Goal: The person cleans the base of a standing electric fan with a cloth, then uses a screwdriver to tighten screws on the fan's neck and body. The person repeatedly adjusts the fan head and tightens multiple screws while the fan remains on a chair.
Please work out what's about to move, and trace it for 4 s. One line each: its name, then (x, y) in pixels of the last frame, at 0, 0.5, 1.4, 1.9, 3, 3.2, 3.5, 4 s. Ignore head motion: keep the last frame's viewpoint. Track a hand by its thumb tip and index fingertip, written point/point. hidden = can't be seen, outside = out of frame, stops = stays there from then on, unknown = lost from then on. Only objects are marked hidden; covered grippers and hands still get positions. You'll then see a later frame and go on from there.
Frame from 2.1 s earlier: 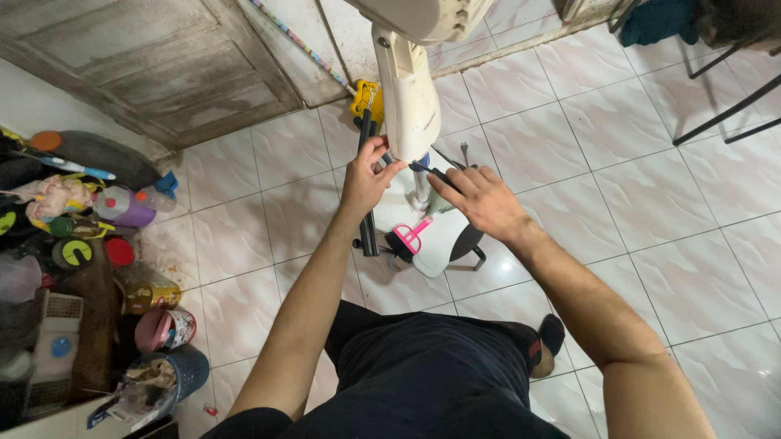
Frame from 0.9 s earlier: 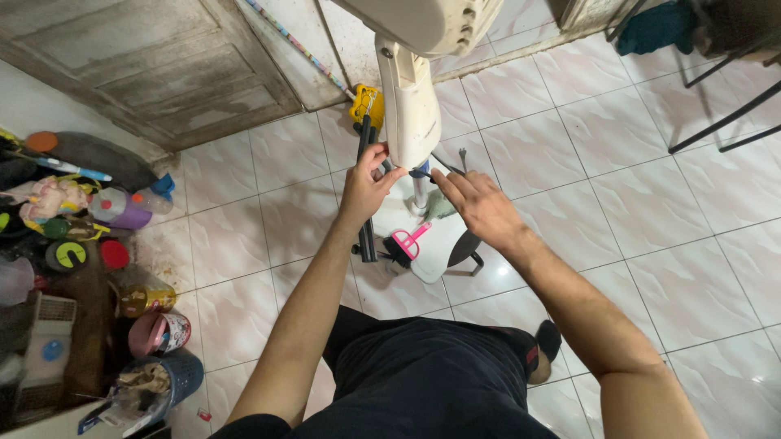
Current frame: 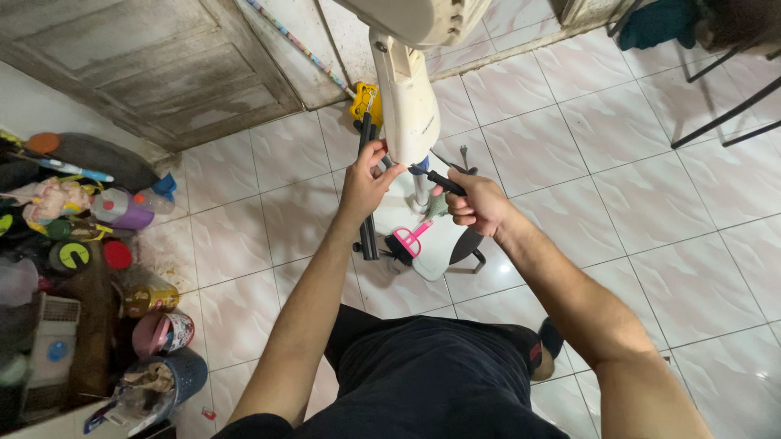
black-handled screwdriver: (437, 178) (437, 178) (438, 181) (439, 180) (440, 178) (438, 178) (435, 183) (450, 187)
left hand: (402, 167)/(386, 143) (404, 168)/(389, 144) (415, 154)/(387, 110) (428, 117)/(402, 81) (409, 164)/(391, 126) (408, 165)/(391, 127) (407, 164)/(389, 127) (399, 166)/(391, 138)
right hand: (446, 172)/(440, 190) (448, 168)/(442, 192) (441, 188)/(449, 186) (445, 181)/(450, 189) (442, 185)/(447, 190) (439, 179)/(449, 200) (440, 182)/(447, 197) (451, 191)/(457, 191)

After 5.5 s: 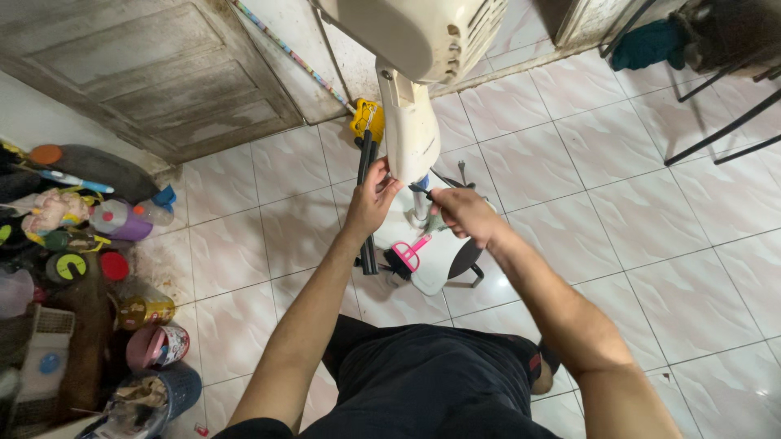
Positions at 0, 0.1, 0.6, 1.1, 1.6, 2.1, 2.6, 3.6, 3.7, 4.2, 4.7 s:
black-handled screwdriver: (433, 195) (437, 193) (425, 188) (490, 139) (455, 87) (487, 135) (706, 99) outside outside outside outside
cream standing fan without blades or grille: (414, 137) (415, 136) (409, 135) (428, 130) (446, 125) (426, 128) (403, 129) stops
left hand: (399, 182)/(390, 157) (400, 182)/(391, 157) (396, 179)/(388, 153) (436, 112)/(397, 75) (409, 113)/(382, 89) (420, 133)/(369, 124) (569, 133)/(560, 94) outside outside outside outside
right hand: (435, 189)/(436, 209) (439, 184)/(443, 204) (420, 188)/(421, 184) (492, 134)/(475, 150) (463, 91)/(445, 110) (489, 121)/(474, 139) (697, 106)/(692, 100) outside outside outside outside

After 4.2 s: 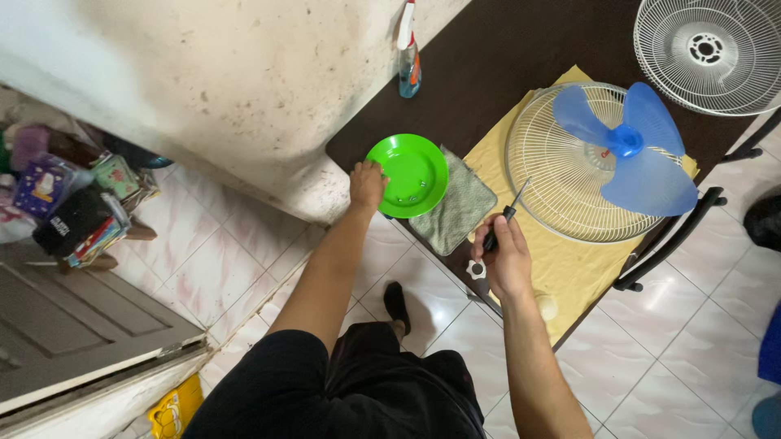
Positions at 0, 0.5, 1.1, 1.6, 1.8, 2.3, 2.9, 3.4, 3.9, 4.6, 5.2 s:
black-handled screwdriver: (505, 217) (484, 226) (396, 301) outside outside outside outside outside outside outside outside
left hand: (387, 180)/(381, 172) (386, 178)/(381, 169) (301, 277)/(309, 274) outside outside outside outside outside outside outside outside
right hand: (501, 218)/(489, 221) (484, 232)/(484, 232) (398, 311)/(395, 303) outside outside outside outside outside outside outside outside

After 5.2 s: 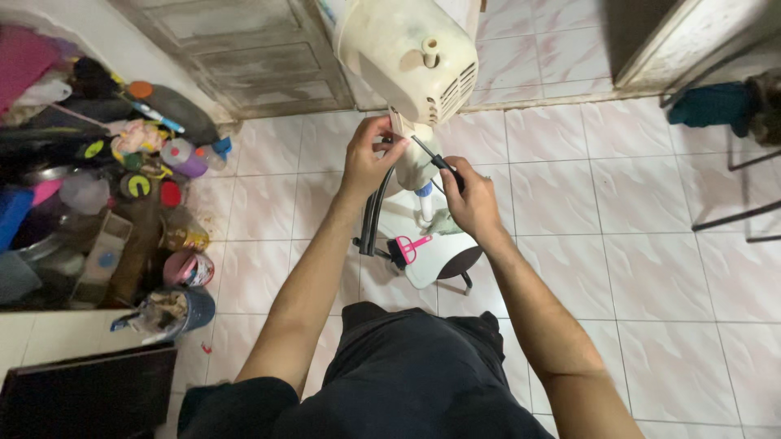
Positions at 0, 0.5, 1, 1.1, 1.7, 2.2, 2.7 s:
right hand: (444, 170)/(446, 159) (446, 168)/(450, 151) (442, 169)/(445, 155) (447, 159)/(452, 148) (448, 154)/(446, 162) (448, 170)/(451, 155) (445, 176)/(448, 162)

